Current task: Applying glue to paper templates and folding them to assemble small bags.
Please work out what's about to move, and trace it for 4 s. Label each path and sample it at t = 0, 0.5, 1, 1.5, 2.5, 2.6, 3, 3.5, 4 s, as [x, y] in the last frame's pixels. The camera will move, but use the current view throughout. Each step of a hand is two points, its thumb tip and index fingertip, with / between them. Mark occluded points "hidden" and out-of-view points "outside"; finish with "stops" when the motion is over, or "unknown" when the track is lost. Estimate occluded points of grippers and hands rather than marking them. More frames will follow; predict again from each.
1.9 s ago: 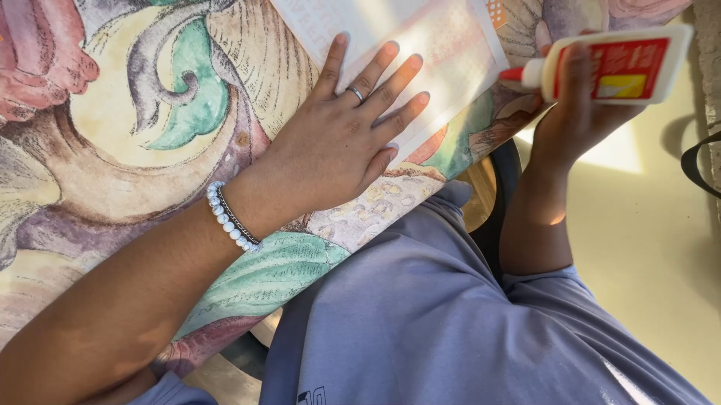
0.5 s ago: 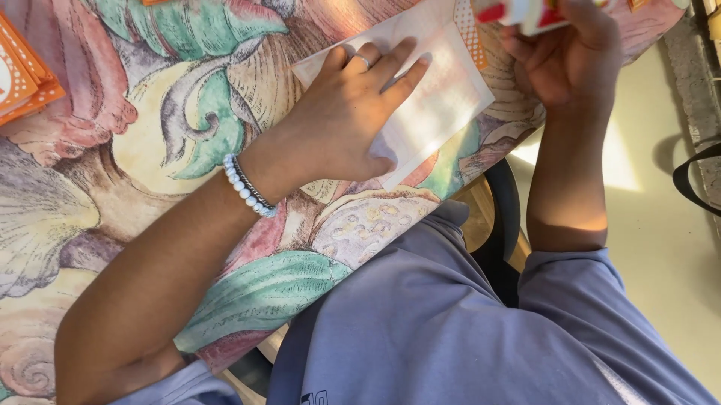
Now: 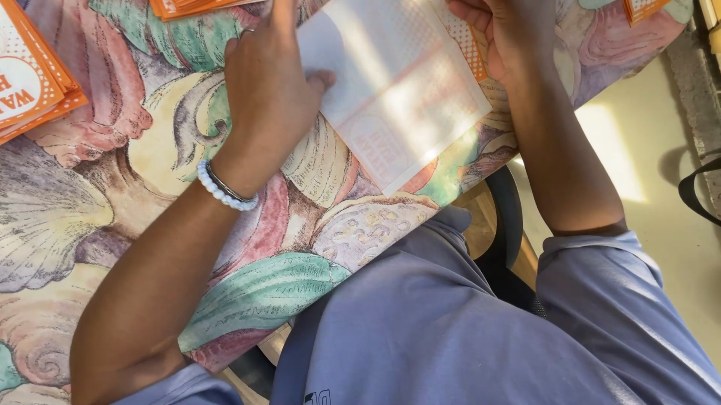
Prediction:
white glue bottle with red nozzle: [495, 7] outside stops
orange and white Waffle Haus paper template: [392, 90] [382, 128] [380, 141] [378, 153] [432, 140] [434, 125] [416, 155] [422, 179] [429, 173]
left hand: [332, 78]/[299, 5] [287, 50]/[305, 41] [329, 70]/[334, 54] [332, 83]/[344, 72] [396, 112]/[406, 101] [388, 108]/[394, 99] [398, 105]/[401, 82] [395, 114]/[402, 100] [405, 122]/[398, 80]

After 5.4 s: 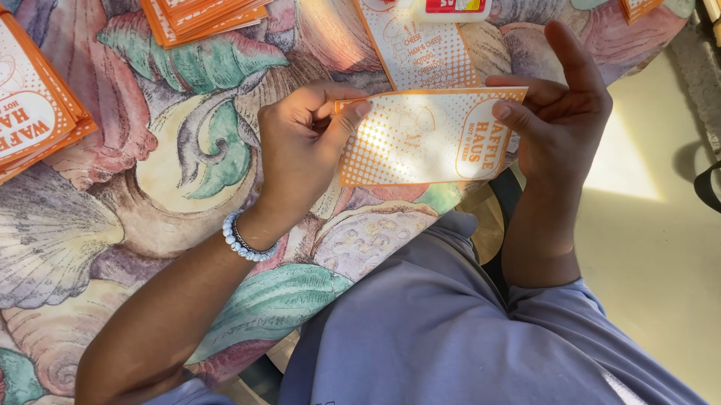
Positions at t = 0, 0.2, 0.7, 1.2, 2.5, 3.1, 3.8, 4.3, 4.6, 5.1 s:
white glue bottle with red nozzle: [448, 7] [448, 7] [448, 7] [448, 7] [448, 7] [448, 7] [448, 7] [448, 7] [441, 6] [573, 27]
orange and white Waffle Haus paper template: [428, 137] [432, 135] [433, 133] [441, 141] [470, 156] [514, 91] outside outside [637, 11] [637, 11]
orange and white Waffle Haus paper template: [419, 45] [419, 45] [419, 45] [419, 45] [419, 45] [419, 45] [419, 45] [419, 45] [405, 37] [412, 39]
left hand: [365, 102]/[364, 99] [366, 104]/[366, 100] [370, 107]/[369, 103] [424, 202]/[425, 144] [447, 245]/[459, 193] [432, 218]/[439, 172] [430, 217]/[436, 171] [420, 186]/[429, 140] [443, 106]/[447, 81] [446, 98]/[486, 49]
right hand: [496, 109]/[554, 31] [500, 100]/[564, 36] [506, 98]/[565, 38] [490, 92]/[491, 79] [498, 158]/[552, 102] unknown

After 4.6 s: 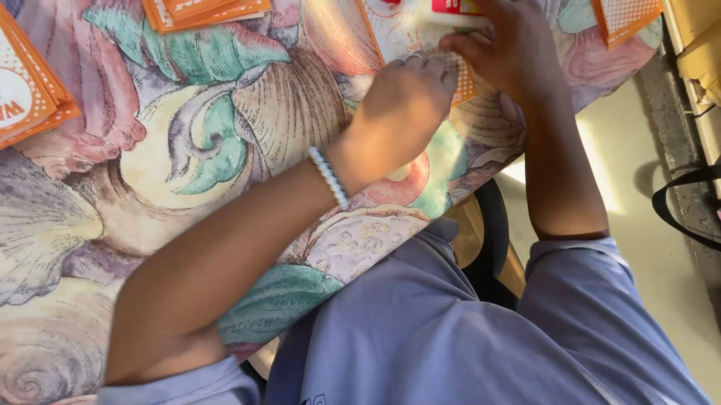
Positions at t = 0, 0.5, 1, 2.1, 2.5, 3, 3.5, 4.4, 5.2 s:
white glue bottle with red nozzle: [448, 9] [574, 39] [490, 96] [470, 128] [463, 139] [450, 152] [459, 151] [472, 131] [433, 160]
orange and white Waffle Haus paper template: [411, 36] [417, 39] [424, 35] [389, 83] [397, 83] [405, 85] [408, 87] stops
left hand: [441, 108]/[446, 84] [444, 100]/[487, 55] [433, 81]/[451, 4] [361, 168]/[399, 144] [364, 161]/[408, 123] [358, 159]/[413, 109] [362, 158]/[411, 107] [367, 159]/[410, 96] [367, 157]/[408, 96]
right hand: [447, 39]/[465, 13] [578, 59]/[550, 37] [450, 119]/[449, 86] unknown

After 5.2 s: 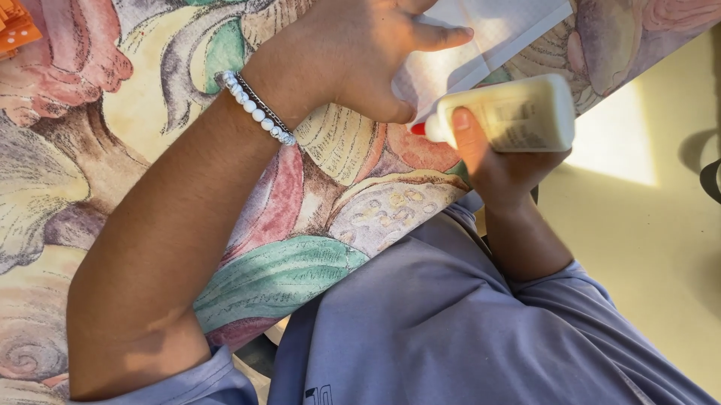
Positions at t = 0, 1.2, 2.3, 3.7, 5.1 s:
white glue bottle with red nozzle: [502, 116] [581, 73] [671, 65] [540, 129] [608, 80]
orange and white Waffle Haus paper template: [467, 28] [470, 30] [401, 57] [450, 53] [462, 54]
left hand: [405, 112]/[464, 33] [401, 109]/[465, 28] [437, 106]/[452, 41] [439, 133]/[460, 64] [433, 130]/[455, 45]
right hand: [466, 104]/[497, 112] [539, 60]/[608, 60] [688, 51]/[717, 64] [505, 114]/[529, 109] [564, 68]/[628, 68]

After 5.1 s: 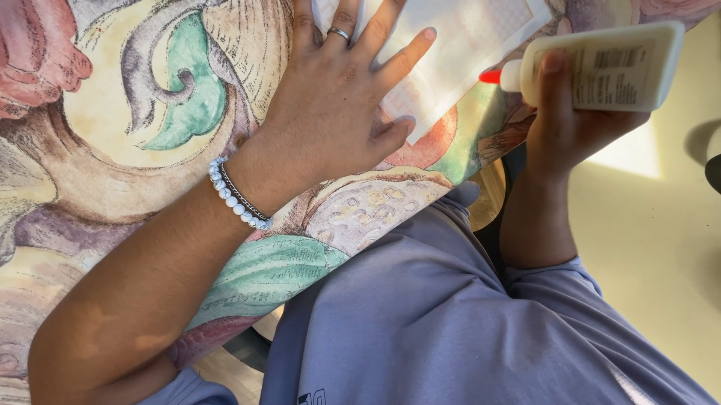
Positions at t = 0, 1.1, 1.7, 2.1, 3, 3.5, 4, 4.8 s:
white glue bottle with red nozzle: [594, 69] [604, 49] [648, 20] [642, 23] outside outside outside outside
orange and white Waffle Haus paper template: [437, 43] [431, 36] [427, 41] [430, 40] [412, 1] outside [464, 19] [414, 173]
left hand: [409, 124]/[430, 33] [408, 123]/[430, 34] [411, 126]/[384, 73] [406, 124]/[432, 13] [410, 132]/outside [398, 116]/[437, 75] [380, 122]/[422, 96] [381, 46]/[402, 103]
right hand: [548, 56]/[615, 55] [568, 31]/[641, 32] [612, 4]/[669, 6] outside outside outside outside [487, 66]/[449, 52]

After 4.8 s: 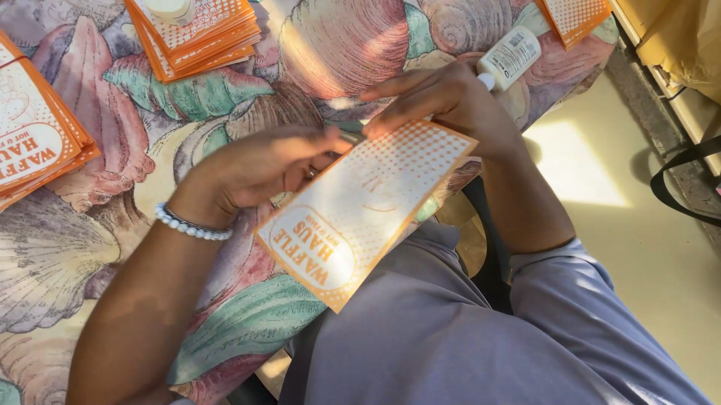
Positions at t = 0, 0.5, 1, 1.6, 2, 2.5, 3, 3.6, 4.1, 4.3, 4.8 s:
orange and white Waffle Haus paper template: [370, 205] [394, 222] [403, 140] [393, 170] [395, 170] [389, 164] [383, 160] [374, 116] [388, 131] [390, 135] [380, 139]
left hand: [334, 130]/[361, 164] [376, 170]/[372, 178] [351, 131]/[339, 143] [357, 134]/[355, 122] [358, 133]/[358, 123] [339, 118]/[344, 123] [332, 114]/[336, 119] [317, 103]/[308, 123] [323, 107]/[322, 105] [324, 109]/[323, 109] [326, 159]/[306, 110]
right hand: [392, 132]/[373, 128] [392, 155]/[375, 156] [512, 96]/[421, 21] [423, 118]/[487, 34] [430, 116]/[481, 47] [407, 91]/[444, 30] [403, 87]/[433, 32] [417, 130]/[435, 57] [453, 103]/[500, 47] [453, 103]/[497, 48] [391, 82]/[397, 74]

